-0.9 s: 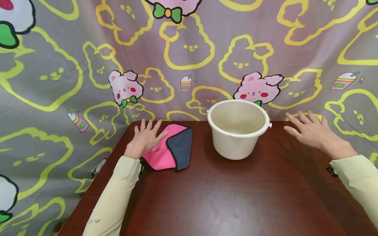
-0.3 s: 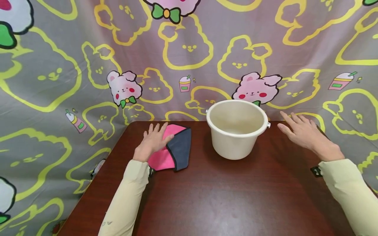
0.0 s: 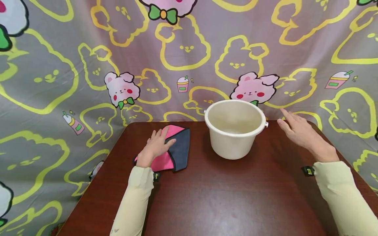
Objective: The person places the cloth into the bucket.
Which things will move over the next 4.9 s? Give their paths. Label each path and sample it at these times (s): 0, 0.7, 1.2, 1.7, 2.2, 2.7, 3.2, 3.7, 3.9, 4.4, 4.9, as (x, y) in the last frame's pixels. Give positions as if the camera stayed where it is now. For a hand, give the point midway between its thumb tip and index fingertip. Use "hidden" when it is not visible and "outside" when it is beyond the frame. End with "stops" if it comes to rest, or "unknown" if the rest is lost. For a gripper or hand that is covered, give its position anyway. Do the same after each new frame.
pink and dark gray cloth: (169, 149) (169, 149) (167, 150) (168, 151) (167, 151) (168, 148) (174, 139) (182, 133) (183, 133) (191, 119) (217, 109)
left hand: (171, 134) (174, 148) (174, 156) (172, 159) (169, 157) (165, 147) (166, 137) (166, 129) (168, 124) (175, 107) (197, 93)
right hand: (281, 114) (272, 119) (262, 124) (258, 119) (259, 116) stops

